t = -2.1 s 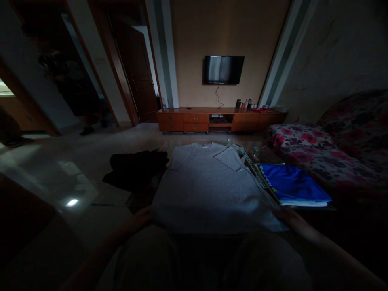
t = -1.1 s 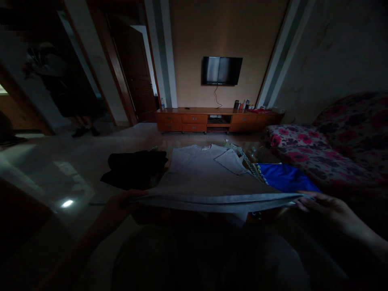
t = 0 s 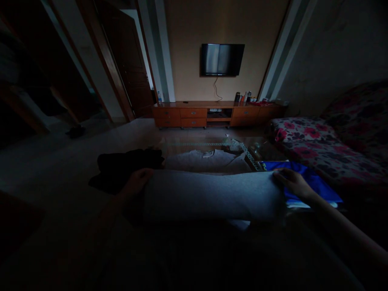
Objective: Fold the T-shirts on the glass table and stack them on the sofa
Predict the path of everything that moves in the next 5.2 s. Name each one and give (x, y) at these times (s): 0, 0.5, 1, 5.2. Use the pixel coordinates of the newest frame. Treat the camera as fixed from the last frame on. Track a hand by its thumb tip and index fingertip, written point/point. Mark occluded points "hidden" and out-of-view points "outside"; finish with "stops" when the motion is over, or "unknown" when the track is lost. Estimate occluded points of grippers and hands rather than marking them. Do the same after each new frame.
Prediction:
left hand: (155, 172)/(155, 173) (163, 172)/(164, 173) (164, 173)/(165, 171) (172, 158)/(173, 154)
right hand: (273, 174)/(274, 174) (259, 173)/(258, 171) (256, 171)/(257, 167) (236, 156)/(233, 150)

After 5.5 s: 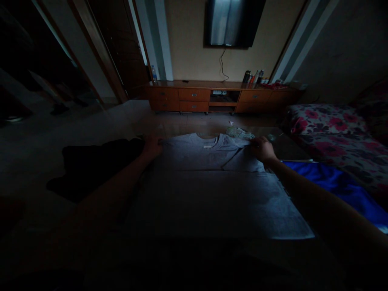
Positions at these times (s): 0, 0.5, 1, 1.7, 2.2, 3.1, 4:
grey T-shirt: (211, 183) (218, 206) (216, 208) (210, 205) (209, 202) (212, 207) (211, 201)
left hand: (161, 144)/(164, 142) (139, 190)/(143, 186) (165, 222)/(185, 207) (180, 191)/(183, 177) (183, 185)/(179, 169) (207, 191)/(206, 173) (169, 185)/(161, 168)
right hand: (253, 147)/(250, 142) (286, 190)/(282, 186) (263, 221)/(246, 207) (243, 184)/(242, 173) (237, 183)/(246, 168) (205, 186)/(207, 170) unknown

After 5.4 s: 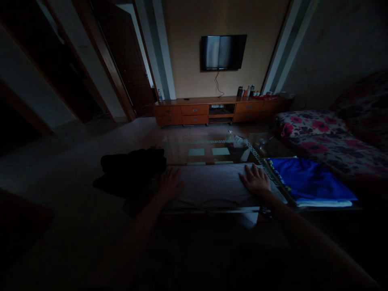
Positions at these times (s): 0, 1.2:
left hand: (183, 182)/(179, 170) (206, 177)/(204, 167)
right hand: (242, 175)/(248, 166) (208, 173)/(211, 163)

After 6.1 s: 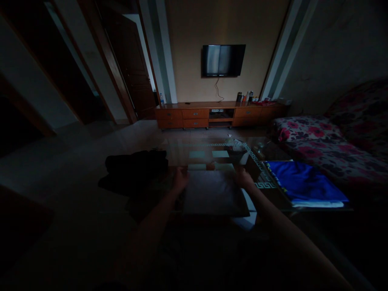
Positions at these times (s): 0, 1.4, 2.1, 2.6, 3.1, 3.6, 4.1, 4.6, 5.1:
grey T-shirt: (213, 192) (211, 188) (211, 182) (212, 182) (213, 198) (211, 183) (208, 178) (209, 178) (211, 191)
left hand: (192, 172)/(188, 169) (199, 178)/(199, 175) (205, 190)/(206, 180) (193, 185)/(192, 177) (193, 180)/(190, 186) (185, 166)/(185, 167) (178, 190)/(185, 187) (196, 188)/(200, 180) (200, 192)/(204, 182)

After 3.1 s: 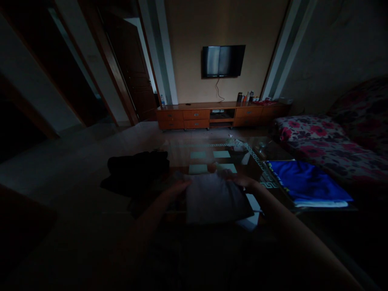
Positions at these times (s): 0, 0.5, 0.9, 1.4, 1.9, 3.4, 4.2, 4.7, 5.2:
grey T-shirt: (215, 198) (212, 183) (210, 178) (211, 178) (213, 191) (211, 184) (210, 185) (211, 193) (211, 192)
left hand: (194, 180)/(192, 186) (187, 166)/(187, 167) (180, 190)/(186, 187) (198, 189)/(202, 180) (202, 192)/(206, 182) (205, 187)/(204, 178) (202, 189)/(204, 179) (200, 190)/(194, 179) (193, 184)/(194, 176)

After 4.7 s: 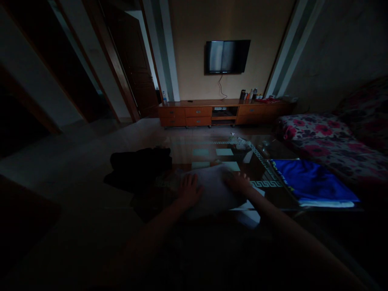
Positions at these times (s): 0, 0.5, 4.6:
grey T-shirt: (213, 191) (214, 190) (329, 182)
left hand: (203, 187)/(197, 176) (196, 181)/(196, 174) (191, 178)/(193, 175)
right hand: (225, 177)/(230, 172) (229, 180)/(227, 178) (250, 150)/(249, 141)

